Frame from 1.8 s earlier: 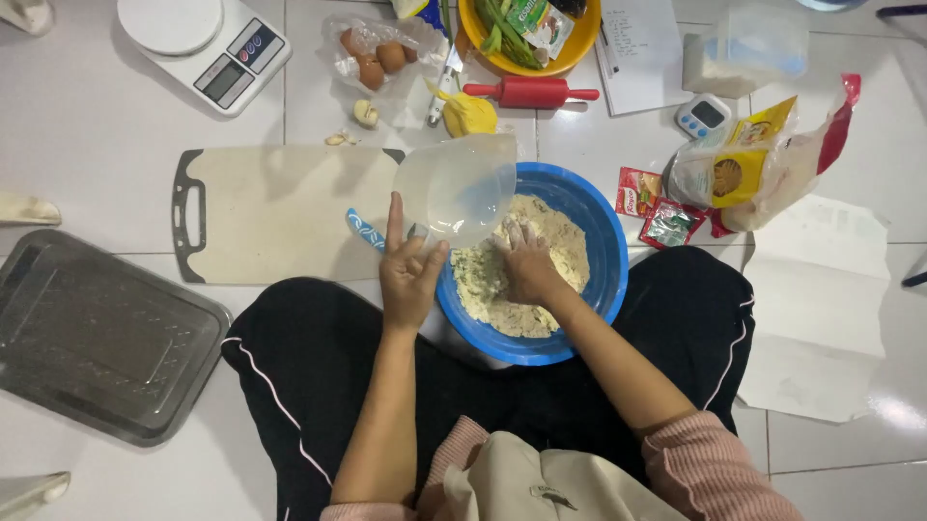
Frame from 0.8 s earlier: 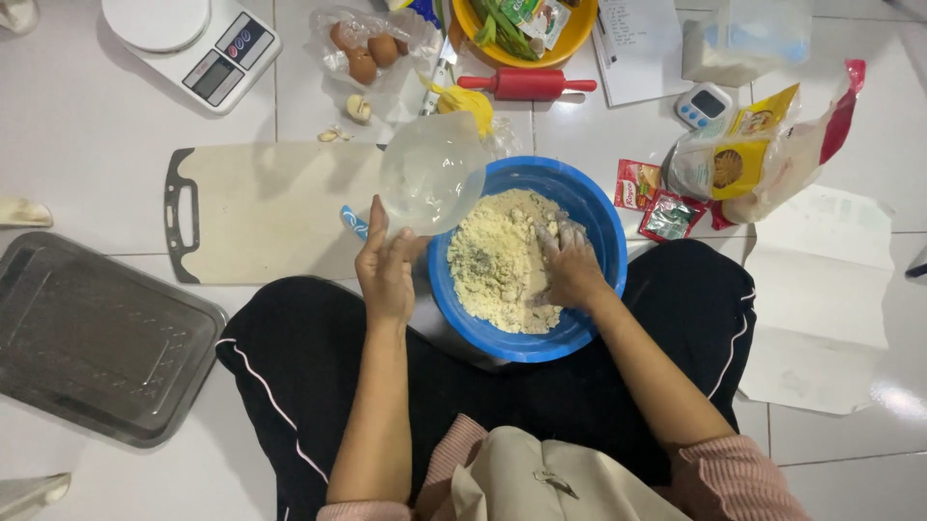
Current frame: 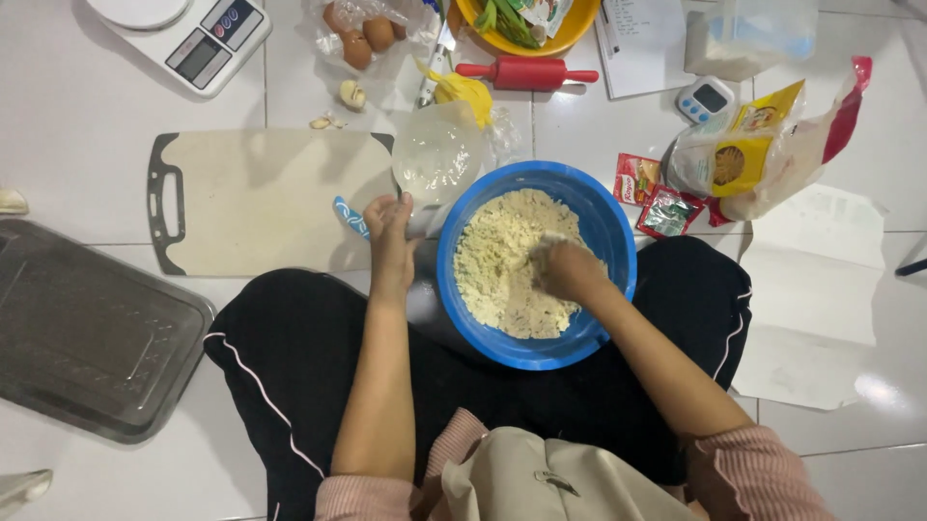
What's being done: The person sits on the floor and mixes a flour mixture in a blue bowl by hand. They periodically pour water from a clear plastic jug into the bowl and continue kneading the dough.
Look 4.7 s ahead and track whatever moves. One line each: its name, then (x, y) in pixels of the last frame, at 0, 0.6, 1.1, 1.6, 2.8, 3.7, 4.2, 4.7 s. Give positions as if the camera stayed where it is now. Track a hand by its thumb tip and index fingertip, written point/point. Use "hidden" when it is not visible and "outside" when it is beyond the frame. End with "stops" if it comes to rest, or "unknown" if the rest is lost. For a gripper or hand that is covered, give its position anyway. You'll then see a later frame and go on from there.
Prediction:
clear plastic jug: (436, 153) (435, 155) (435, 155) (435, 155) (450, 145) (432, 114) stops
blue plastic bowl: (536, 265) (537, 262) (538, 261) (543, 262) (578, 223) (585, 214) (565, 242) (539, 281)
crumbly flour dough: (523, 263) (526, 259) (530, 259) (532, 263) (560, 235) (564, 224) (543, 239) (520, 271)
left hand: (409, 193)/(389, 196) (457, 255)/(448, 231) (458, 247)/(448, 222) (457, 246)/(449, 221) (476, 190)/(482, 193) (500, 158)/(478, 158) (484, 286)/(462, 239) (447, 282)/(444, 232)
right hand: (531, 279)/(535, 263) (543, 319)/(540, 250) (483, 301)/(475, 260) (485, 229)/(499, 217) (545, 271)/(581, 201) (575, 238)/(588, 205) (530, 291)/(535, 247) (471, 299)/(490, 231)

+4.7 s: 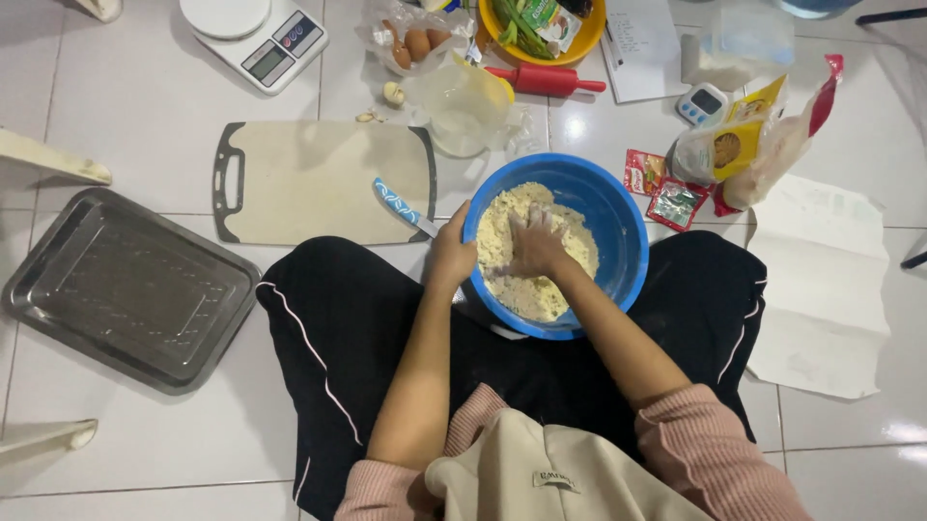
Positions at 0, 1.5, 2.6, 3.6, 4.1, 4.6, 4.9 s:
clear plastic jug: (461, 109) (461, 110) (468, 119) (517, 46) (521, 39) (495, 50) (464, 88)
left hand: (472, 244)/(469, 202) (418, 122)/(418, 118) (428, 149)/(426, 140) (431, 72)/(428, 86) (432, 69)/(431, 82) (422, 91)/(433, 98) (414, 123)/(423, 123)
right hand: (491, 276)/(508, 217) (550, 230)/(553, 219) (550, 240)/(549, 216) (525, 240)/(524, 221) (502, 280)/(479, 245) (513, 260)/(520, 237) (528, 249)/(528, 236)

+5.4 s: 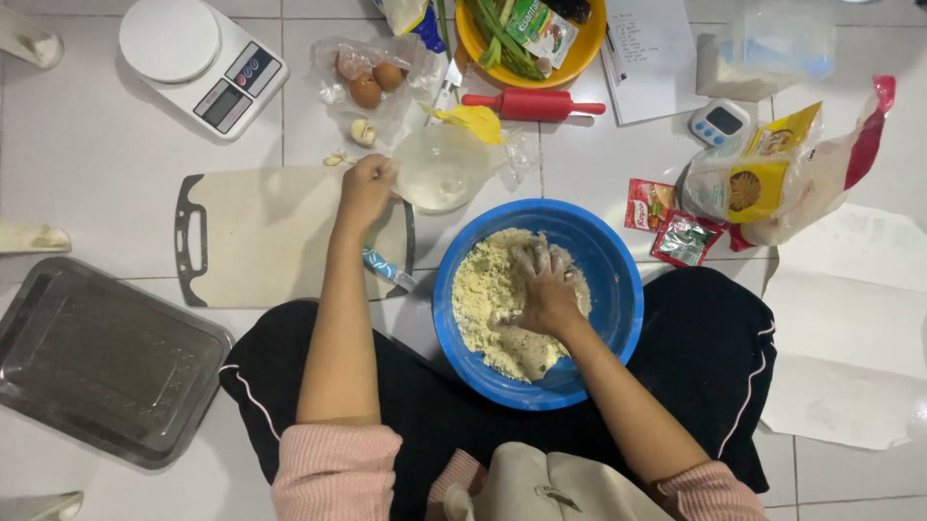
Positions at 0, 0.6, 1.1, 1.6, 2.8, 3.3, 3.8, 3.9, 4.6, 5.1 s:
clear plastic jug: (442, 164) (433, 165) (433, 165) (433, 165) (429, 218) (448, 224) (439, 190) stops
left hand: (393, 171)/(395, 165) (453, 294)/(437, 265) (526, 185)/(491, 178) (484, 171)/(486, 190) (407, 253)/(396, 269) (427, 261)/(418, 279) (411, 225)/(396, 207) (411, 220)/(405, 211) (448, 268)/(447, 254) (451, 272)/(450, 256)
right hand: (509, 331)/(515, 251) (529, 305)/(534, 273) (539, 300)/(543, 272) (548, 277)/(559, 244) (530, 309)/(535, 265) (547, 282)/(555, 252) (538, 303)/(540, 257) (540, 295)/(545, 257) (488, 320)/(492, 295) (505, 256)/(505, 244)

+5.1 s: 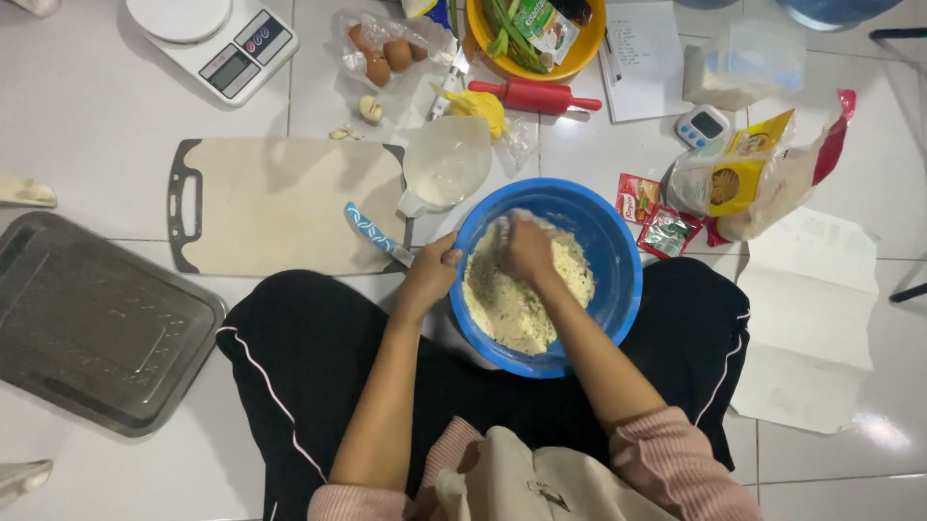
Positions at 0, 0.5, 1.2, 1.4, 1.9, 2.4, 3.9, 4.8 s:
left hand: (456, 247)/(454, 233) (460, 248)/(456, 229) (467, 291)/(449, 254) (467, 266)/(456, 228) stops
right hand: (505, 238)/(504, 227) (492, 259)/(480, 243) (547, 269)/(559, 228) (502, 263)/(500, 224) (536, 241)/(556, 229) (530, 309)/(521, 276) (541, 307)/(543, 285) (541, 297)/(538, 245)

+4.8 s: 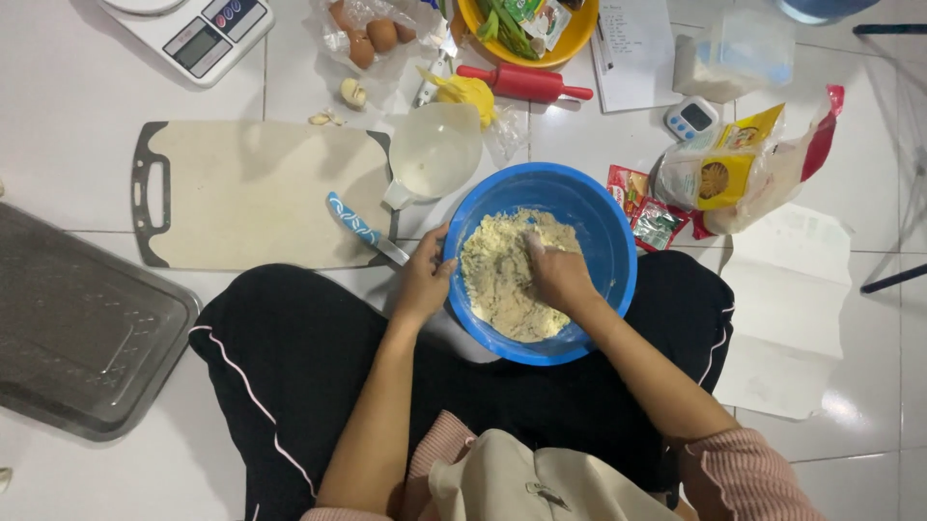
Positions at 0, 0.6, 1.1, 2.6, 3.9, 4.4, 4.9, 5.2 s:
right hand: (531, 292)/(528, 239) (487, 307)/(502, 290) (495, 326)/(499, 298) (547, 262)/(561, 221) (462, 284)/(467, 267) (524, 276)/(518, 238) (544, 297)/(537, 246) (532, 267)/(544, 230)

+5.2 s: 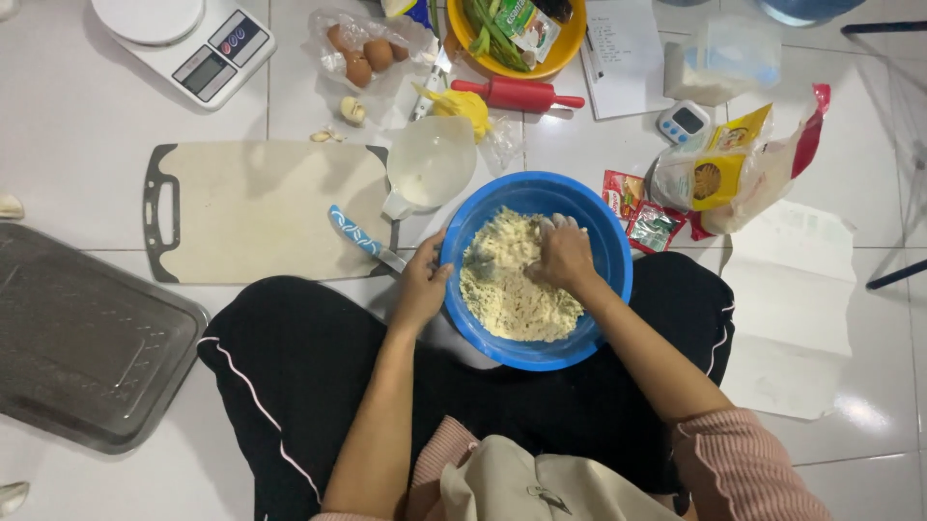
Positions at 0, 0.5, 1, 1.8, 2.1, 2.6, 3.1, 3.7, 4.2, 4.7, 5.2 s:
left hand: (448, 264)/(445, 230) (450, 267)/(447, 232) (445, 265)/(441, 231) (447, 262)/(443, 227) (448, 266)/(445, 228) (447, 266)/(443, 229) (448, 266)/(444, 229) (445, 268)/(442, 231) (448, 265)/(444, 232) (437, 252)/(415, 251) (413, 205)/(407, 210)
right hand: (531, 274)/(542, 237) (535, 317)/(537, 306) (487, 340)/(477, 279) (537, 292)/(557, 265) (467, 307)/(466, 256) (524, 310)/(524, 245) (539, 273)/(543, 266) (506, 257)/(506, 238) (527, 316)/(503, 278) (542, 281)/(533, 224) (497, 278)/(485, 257)

